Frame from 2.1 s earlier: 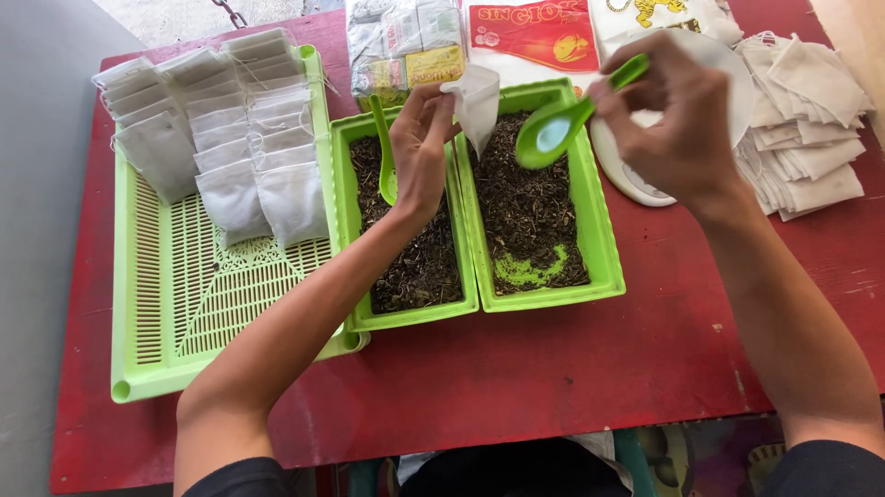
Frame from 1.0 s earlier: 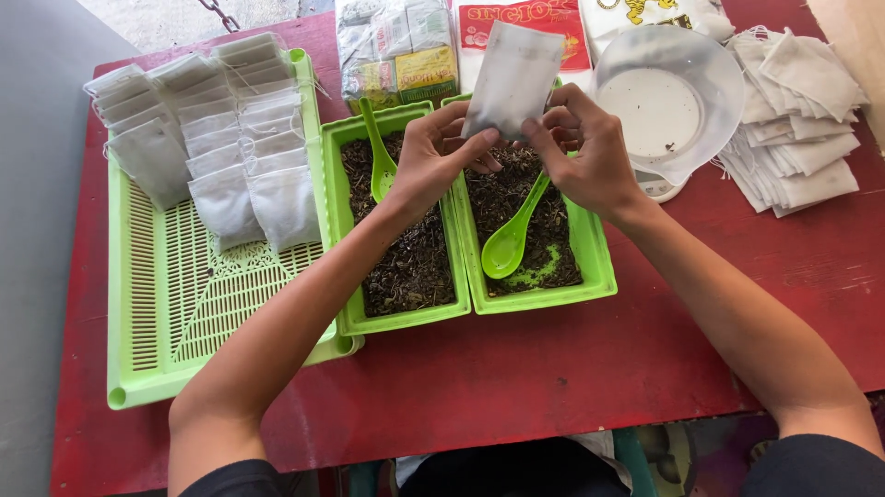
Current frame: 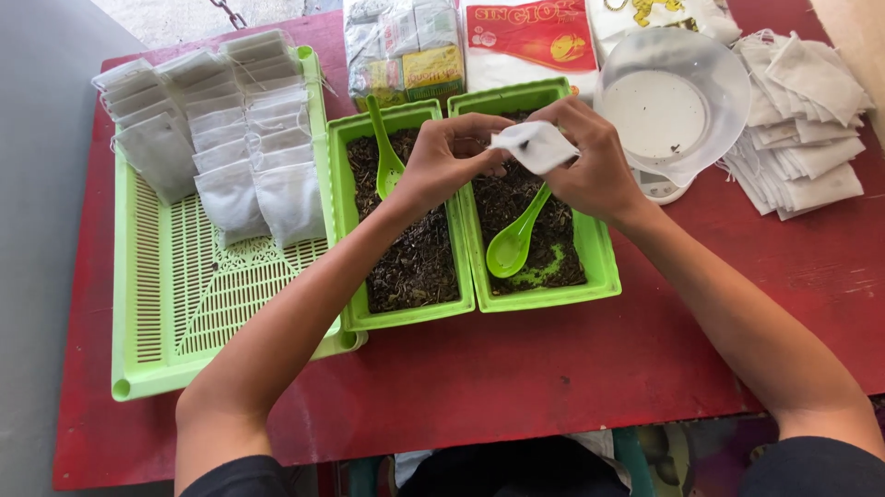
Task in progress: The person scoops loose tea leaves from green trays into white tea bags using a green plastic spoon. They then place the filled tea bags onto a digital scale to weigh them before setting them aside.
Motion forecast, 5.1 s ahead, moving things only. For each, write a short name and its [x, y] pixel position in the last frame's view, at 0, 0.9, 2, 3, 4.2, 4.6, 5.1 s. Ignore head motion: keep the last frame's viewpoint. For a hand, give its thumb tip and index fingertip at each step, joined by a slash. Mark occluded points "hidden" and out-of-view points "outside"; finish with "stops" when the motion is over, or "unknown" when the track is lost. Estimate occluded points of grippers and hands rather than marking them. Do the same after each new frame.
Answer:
white tea bag: [534, 145] [534, 121] [530, 105] stops
right hand: [530, 148]/[525, 124] [517, 140]/[553, 176] [528, 148]/[522, 126] [524, 148]/[518, 132] stops

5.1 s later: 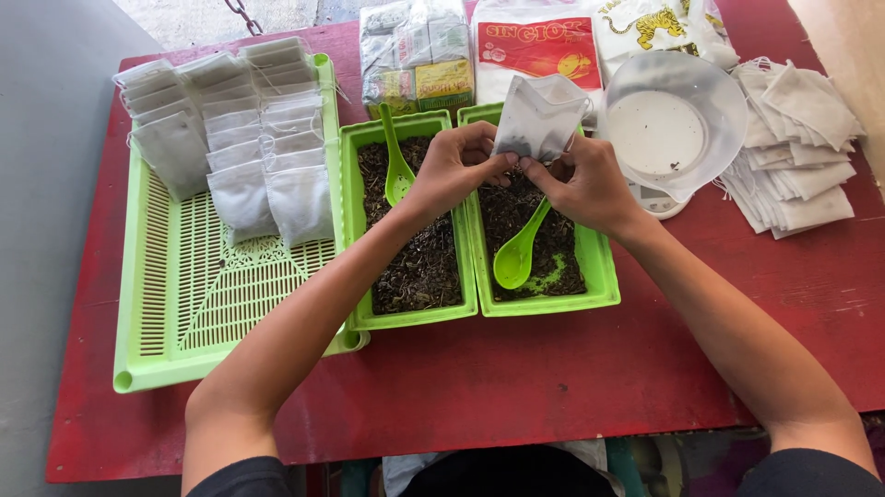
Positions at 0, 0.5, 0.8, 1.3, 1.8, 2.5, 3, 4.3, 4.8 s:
white tea bag: [538, 119] [526, 109] [533, 104] [537, 118] [537, 131] [517, 166] [522, 148] [529, 111] [537, 115]
left hand: [519, 155]/[519, 149] [512, 143]/[516, 135] [509, 137]/[513, 127] [516, 145]/[515, 139] [513, 142]/[514, 122] [507, 149]/[503, 111] [520, 165]/[520, 134] [515, 163]/[513, 136] [525, 160]/[514, 133]
right hand: [530, 160]/[531, 146] [534, 155]/[532, 135] [532, 150]/[531, 138] [533, 149]/[523, 138] [531, 150]/[560, 190] [532, 170]/[540, 154] [518, 174]/[533, 164] [528, 154]/[532, 110] [532, 154]/[535, 125]

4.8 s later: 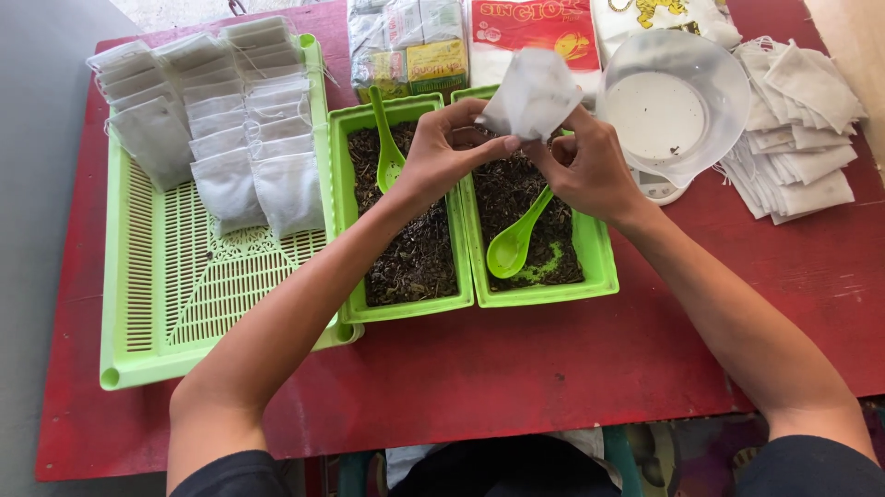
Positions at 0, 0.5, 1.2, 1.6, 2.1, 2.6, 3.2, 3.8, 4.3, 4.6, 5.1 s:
white tea bag: [532, 97] [518, 126] [514, 95] [508, 103] [501, 117] [519, 120] [512, 121] [511, 125] [509, 126] [508, 127] [495, 116]
left hand: [520, 144]/[508, 117] [517, 152]/[514, 116] [511, 135]/[510, 112] [515, 143]/[513, 122] [506, 142]/[498, 121] [509, 138]/[498, 136] [507, 140]/[506, 123] [494, 117]/[502, 96] [492, 111]/[500, 107] [489, 114]/[493, 104] [476, 107]/[484, 92]
right hand: [527, 139]/[530, 108] [528, 133]/[521, 121] [522, 141]/[534, 126] [525, 148]/[534, 133] [517, 146]/[528, 143] [526, 133]/[531, 140] [516, 152]/[539, 147] [536, 123]/[547, 130] [534, 133]/[545, 113] [540, 124]/[546, 124] [554, 219]/[559, 202]

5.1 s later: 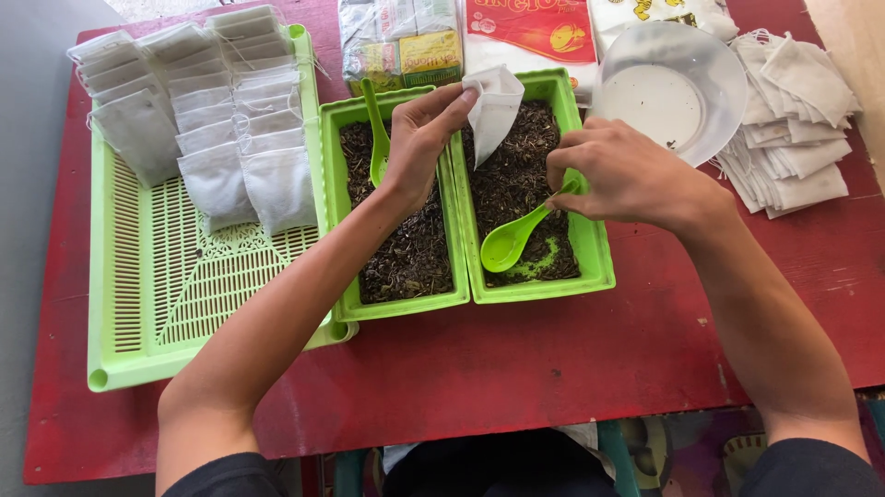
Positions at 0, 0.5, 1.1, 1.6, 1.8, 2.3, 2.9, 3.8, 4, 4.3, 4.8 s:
green plastic spoon: [524, 228] [529, 239] [565, 133] [557, 96] [550, 100] [559, 109] [592, 67] [571, 67] [564, 72] [587, 46] [563, 108]
right hand: [551, 214]/[557, 197] [555, 238]/[544, 221] [588, 144]/[571, 117] [569, 111]/[561, 90] [561, 119]/[554, 94] [572, 122]/[563, 99] [609, 76]/[609, 50] [587, 87]/[592, 71] [582, 99]/[579, 81] [603, 69]/[608, 51] [590, 131]/[569, 100]

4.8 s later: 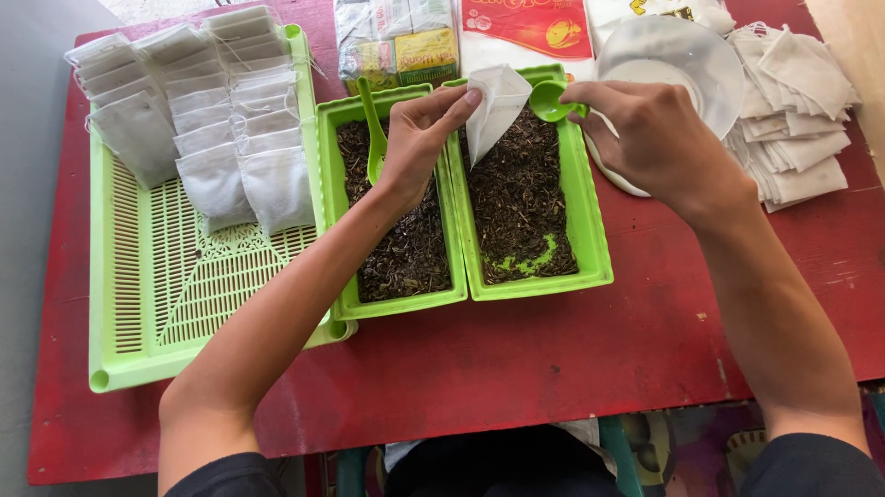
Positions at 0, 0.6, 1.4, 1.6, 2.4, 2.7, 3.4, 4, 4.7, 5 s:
green plastic spoon: [557, 104] [568, 95] [553, 66] [561, 56] [556, 127] [564, 111] [562, 65] [572, 76] [555, 104] [577, 66]
right hand: [586, 127]/[564, 96] [584, 105]/[580, 79] [574, 92]/[569, 77] [582, 81]/[578, 62] [572, 139]/[561, 115] [579, 119]/[574, 95] [579, 87]/[583, 65] [587, 98]/[581, 62] [565, 114]/[559, 89] [592, 77]/[597, 50]

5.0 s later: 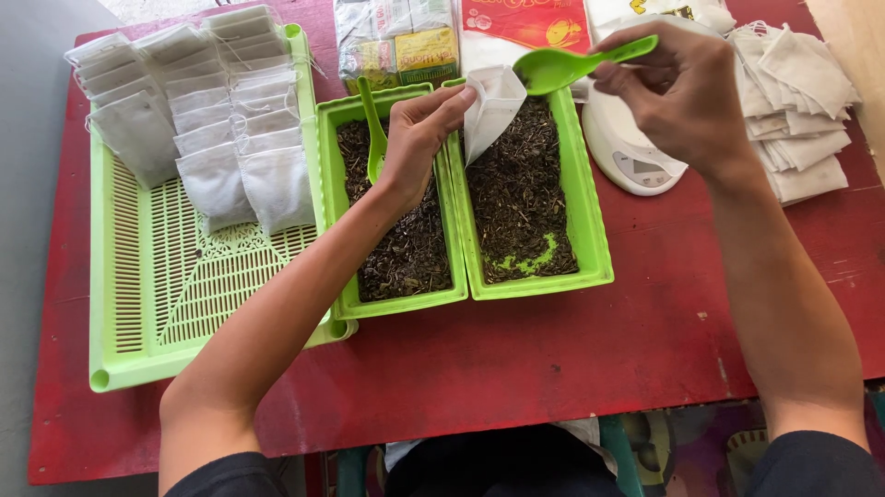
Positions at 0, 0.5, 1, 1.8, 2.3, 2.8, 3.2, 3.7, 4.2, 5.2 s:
white tea bag: [491, 109] [491, 113] [480, 97] [612, 62] [703, 33] [693, 31] [684, 58] [672, 72] [668, 75] [662, 76]
green plastic spoon: [578, 65] [551, 68] [584, 94] [529, 204] stops
left hand: [472, 96]/[482, 88] [474, 98]/[482, 87] [460, 85]/[471, 77] [607, 24]/[630, 12] [696, 28]/[667, 49] [679, 57]/[672, 55] [656, 65]/[641, 74] [660, 77]/[620, 88] [676, 75]/[659, 91] [637, 99]/[638, 92]
right hand: [593, 75]/[597, 48] [574, 90]/[574, 72] [608, 94]/[600, 70] [616, 85]/[621, 72] [735, 16]/[743, 26] [697, 50]/[702, 27] [704, 63]/[711, 56] [688, 80]/[710, 44] [677, 92]/[678, 80] [680, 100]/[674, 82]

